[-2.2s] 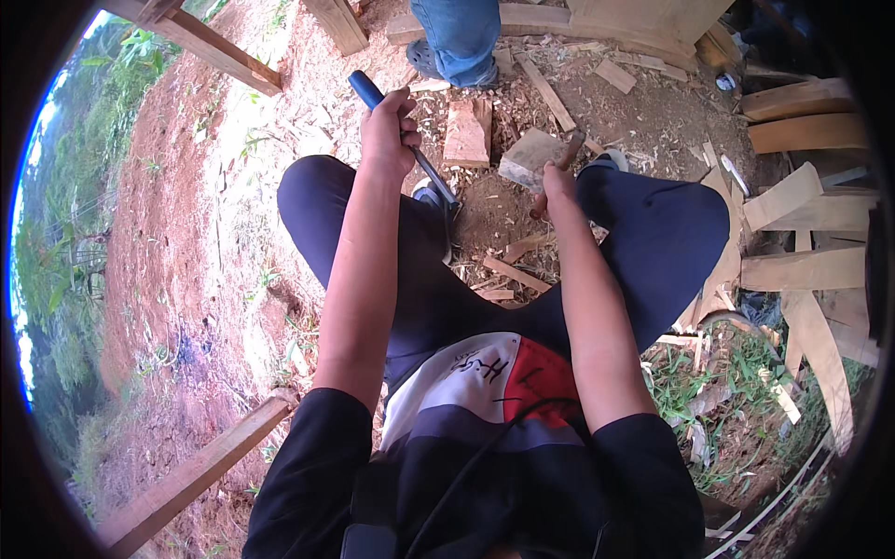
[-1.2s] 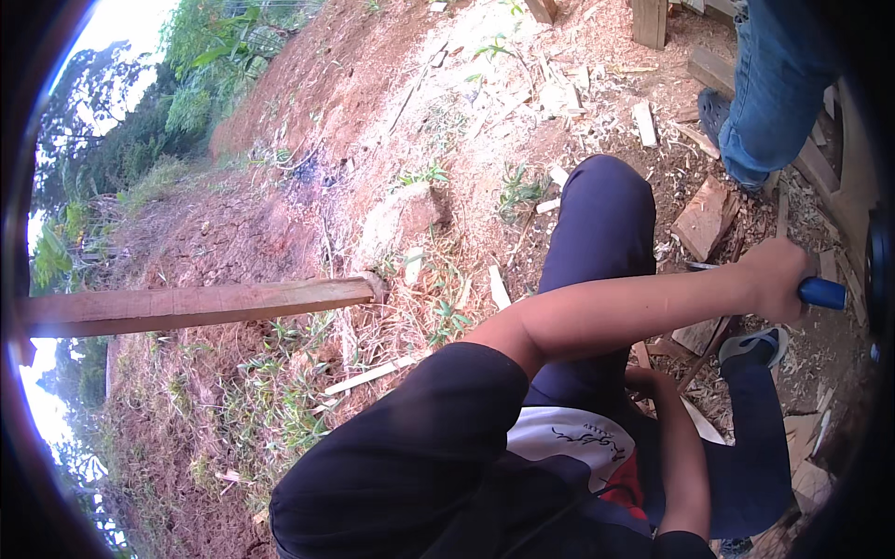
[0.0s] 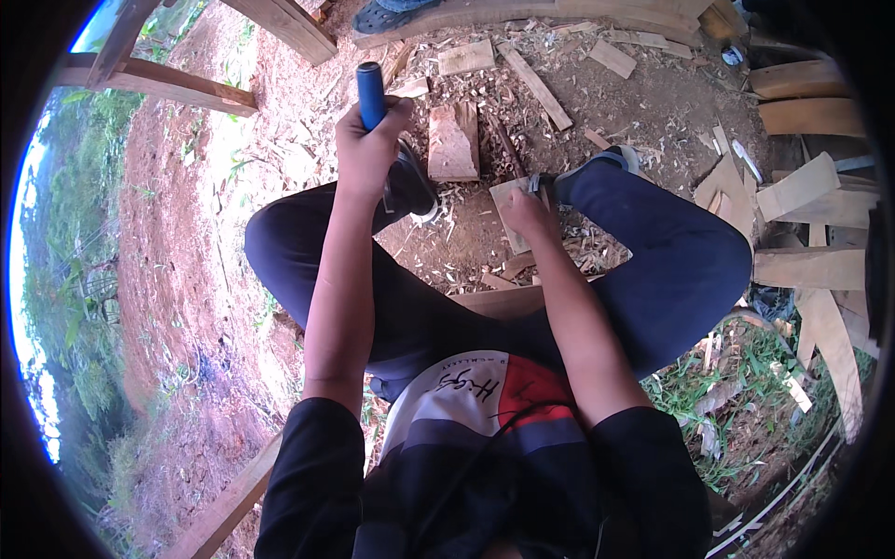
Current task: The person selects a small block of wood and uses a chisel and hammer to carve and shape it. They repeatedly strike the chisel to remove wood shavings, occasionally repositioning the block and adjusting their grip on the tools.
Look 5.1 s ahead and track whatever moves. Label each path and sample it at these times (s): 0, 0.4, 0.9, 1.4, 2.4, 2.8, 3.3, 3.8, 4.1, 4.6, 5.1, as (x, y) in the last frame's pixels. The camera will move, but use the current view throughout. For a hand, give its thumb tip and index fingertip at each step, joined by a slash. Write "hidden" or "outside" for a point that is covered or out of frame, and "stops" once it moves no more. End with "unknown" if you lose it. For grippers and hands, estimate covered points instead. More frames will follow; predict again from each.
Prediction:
blue-handled chisel: (378, 126) (317, 144) (303, 140) (329, 121) (347, 96) (387, 160) (404, 169) (407, 194) (413, 197) (416, 219) (473, 234)
claw hammer with wooden handle: (548, 207) (548, 207) (548, 207) (548, 207) (548, 207) (548, 207) (548, 207) (546, 223) (494, 184) (481, 205) (540, 238)
small pale flat wood block: (513, 212) (513, 212) (513, 212) (513, 212) (485, 238) (481, 212) (443, 193) (443, 193) (443, 193) (445, 191) (505, 216)
thick reddish wood block: (453, 141) (453, 141) (454, 149) (455, 146) (512, 178) stops
left hand: (404, 104)/(402, 104) (316, 112)/(316, 114) (321, 119)/(321, 120) (353, 105)/(351, 107) (376, 75)/(372, 76) (400, 135)/(396, 142) (417, 165)/(414, 171) (418, 183)/(415, 194) (421, 189)/(421, 207) (419, 185)/(424, 197) (478, 199)/(481, 214)
right hand: (499, 207)/(511, 197) (494, 194)/(508, 182) (436, 143)/(455, 107) (433, 161)/(457, 119) (495, 267)/(480, 219) (461, 207)/(501, 175) (487, 190)/(506, 175) (541, 224)/(551, 204) (491, 190)/(501, 185) (470, 172)/(471, 177) (531, 194)/(534, 198)

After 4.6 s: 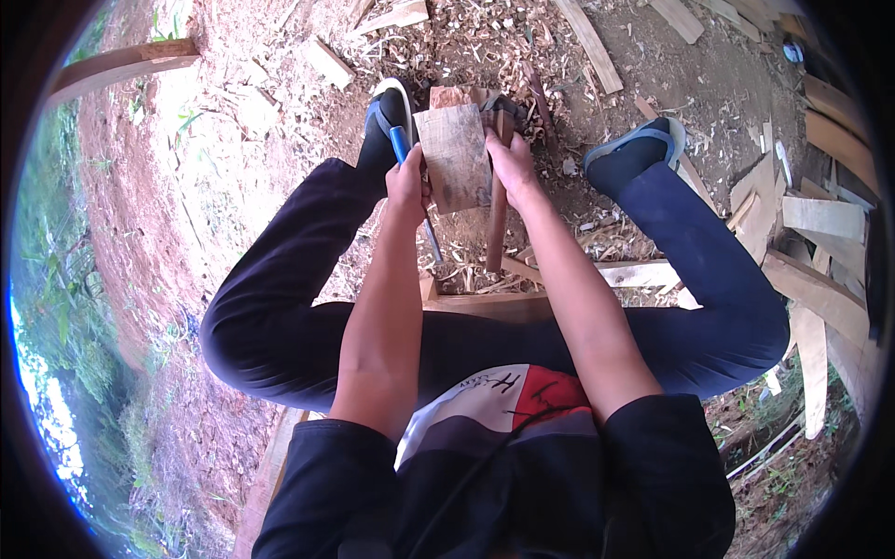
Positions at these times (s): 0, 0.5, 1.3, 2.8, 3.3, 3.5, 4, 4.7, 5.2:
blue-handled chisel: (415, 193) (488, 214) (436, 179) (462, 169) (471, 150) (477, 160) (458, 160) (487, 156) (539, 104)
claw hammer with wooden handle: (499, 175) (569, 222) (724, 413) (746, 312) (693, 282) (688, 302) (679, 336) (679, 329) (660, 331)
small pale flat wood block: (454, 158) (531, 196) (526, 186) (524, 196) (522, 192) (521, 191) (526, 208) stops
left hand: (418, 146)/(425, 163) (497, 172)/(499, 188) (459, 138)/(449, 148) (490, 155)/(475, 159) (500, 141)/(486, 140) (499, 168)/(480, 171) (483, 127)/(472, 131) (508, 170)/(482, 174) (593, 96)/(573, 83)
right hand: (487, 132)/(486, 134) (564, 169)/(563, 167) (761, 373)/(757, 337) (783, 295)/(758, 245) (692, 240)/(677, 218) (697, 250)/(685, 234) (687, 287)/(675, 265) (688, 280)/(678, 258) (650, 306)/(627, 279)

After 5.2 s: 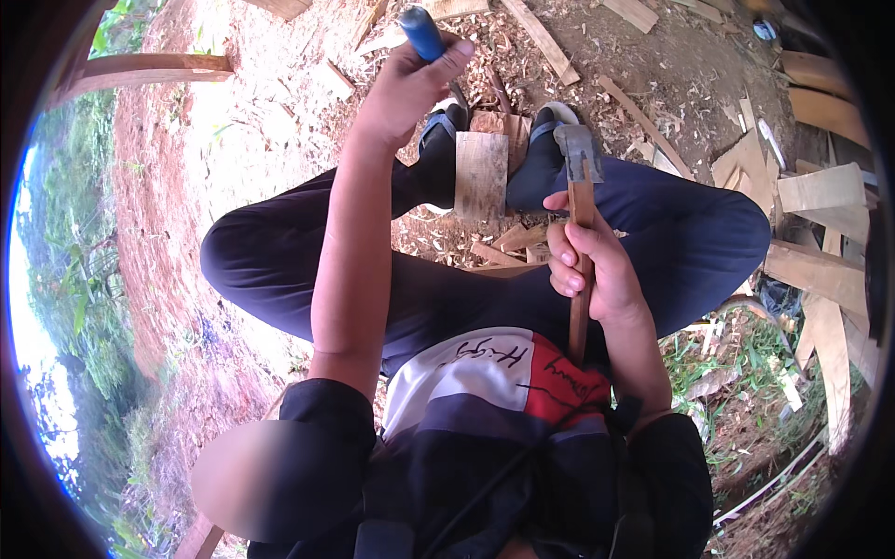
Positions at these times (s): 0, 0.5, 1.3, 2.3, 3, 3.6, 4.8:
blue-handled chisel: (439, 63) (450, 109) (453, 107) (474, 116) (467, 122) (400, 121) (445, 114)
claw hammer with wooden handle: (580, 235) (573, 238) (564, 240) (545, 165) (531, 164) (538, 211) (544, 213)
left hand: (472, 46)/(469, 46) (473, 113)/(466, 107) (480, 107)/(466, 103) (494, 125)/(485, 107) (492, 123)/(480, 108) (406, 113)/(397, 105) (468, 116)/(460, 108)
right hand: (573, 221)/(550, 202) (562, 217)/(546, 200) (552, 216)/(531, 199) (525, 173)/(541, 154) (520, 158)/(535, 147) (512, 184)/(529, 178) (517, 183)/(533, 183)

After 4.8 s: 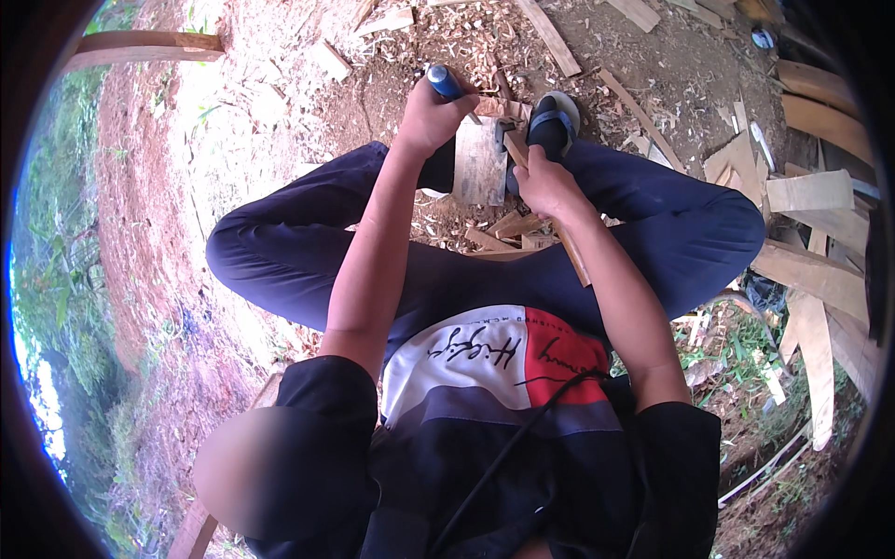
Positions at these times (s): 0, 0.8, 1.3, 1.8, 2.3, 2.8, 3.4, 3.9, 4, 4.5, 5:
blue-handled chisel: (453, 95) (478, 99) (479, 102) (435, 97) (449, 65) (498, 61) (491, 64) (489, 64) (493, 63) (503, 73) (499, 86)
claw hammer with wooden handle: (545, 200) (568, 151) (610, 117) (567, 176) (584, 158) outside outside (623, 7) outside outside (542, 11)
left hand: (477, 99)/(468, 90) (493, 113)/(482, 95) (496, 110)/(489, 98) (455, 78)/(445, 92) (468, 42)/(457, 49) (519, 43)/(512, 46) (507, 49)/(503, 51) (505, 46)/(502, 47) (507, 50)/(505, 49) (518, 56)/(515, 54) (517, 63)/(513, 67)
right hand: (519, 168)/(534, 170) (555, 129)/(556, 116) (541, 137)/(563, 102) (548, 164)/(564, 161) (562, 133)/(572, 139) outside outside outside outside outside outside/(565, 4)

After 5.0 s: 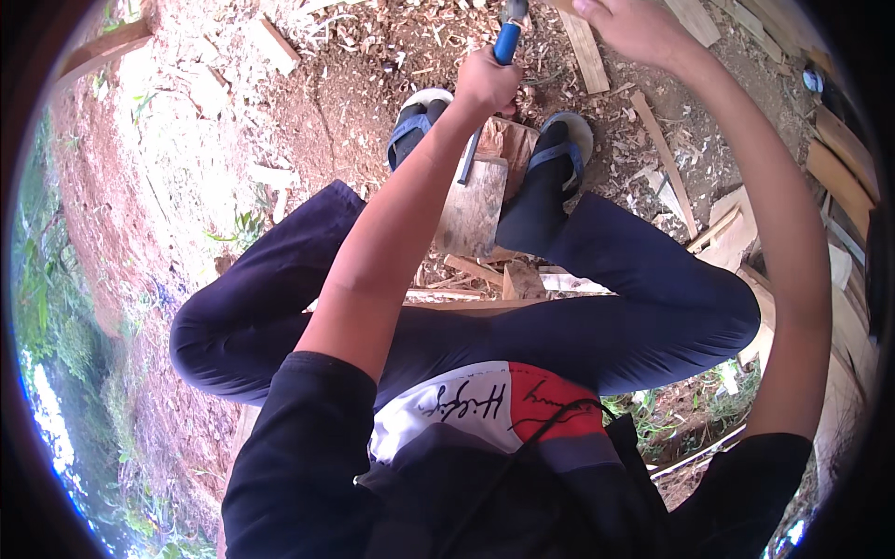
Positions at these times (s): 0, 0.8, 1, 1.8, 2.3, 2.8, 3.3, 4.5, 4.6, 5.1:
blue-handled chisel: (489, 95) (228, 301) (256, 309) (328, 261) (332, 250) (388, 189) (428, 187) stops
claw hammer with wooden handle: (566, 6) (649, 165) (647, 166) (647, 166) (647, 166) (629, 134) (746, 242) (710, 365) stops
left hand: (516, 67)/(510, 67) (201, 244)/(202, 272) (207, 275)/(215, 288) (302, 206)/(297, 227) (292, 194)/(304, 212) (411, 179)/(400, 159) (463, 194)/(449, 184) (462, 184)/(447, 179) stops
right hand: outside (568, 139)/(583, 123) (469, 175)/(477, 158) (455, 171)/(464, 163) (444, 89)/(442, 86) (629, 131)/(643, 119) (712, 174)/(707, 159) (703, 276)/(699, 260) (701, 275)/(698, 258) (696, 272)/(693, 253)

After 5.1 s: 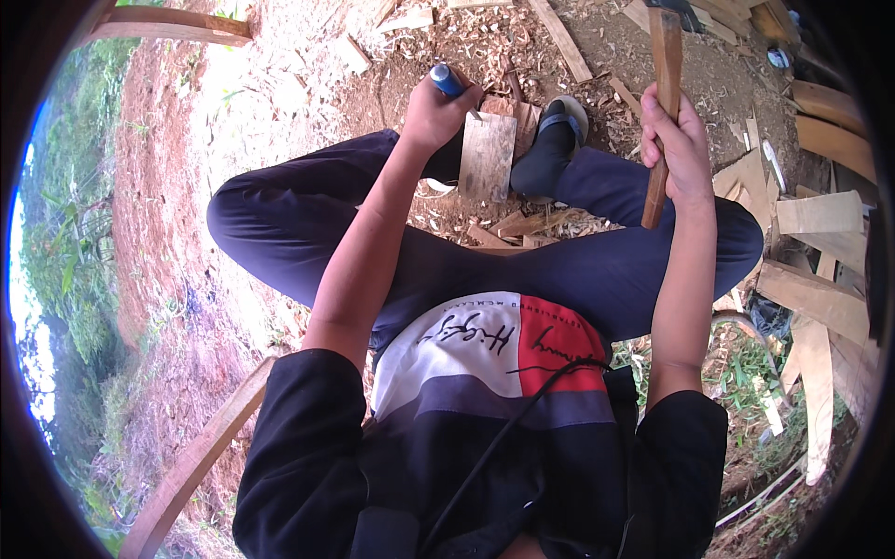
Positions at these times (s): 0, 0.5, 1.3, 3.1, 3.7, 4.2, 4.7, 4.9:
blue-handled chisel: (454, 89) (452, 86) (478, 84) (474, 87) (476, 88) (487, 97) stops
claw hammer with wooden handle: (666, 105) (658, 103) (650, 104) (642, 107) (637, 108) (592, 84) (603, 46) (538, 113)
left hand: (480, 90)/(469, 93) (478, 91)/(457, 85) (498, 101)/(485, 84) (496, 98)/(479, 86) (497, 101)/(483, 88) (507, 113)/(494, 93) (507, 110)/(495, 93) (510, 109)/(506, 88)
right hand: (647, 96)/(645, 96) (639, 98)/(639, 97) (633, 100)/(634, 99) (628, 99)/(629, 98) (626, 99)/(624, 101) (633, 140)/(634, 119) (613, 144)/(622, 115) (575, 143)/(593, 133)

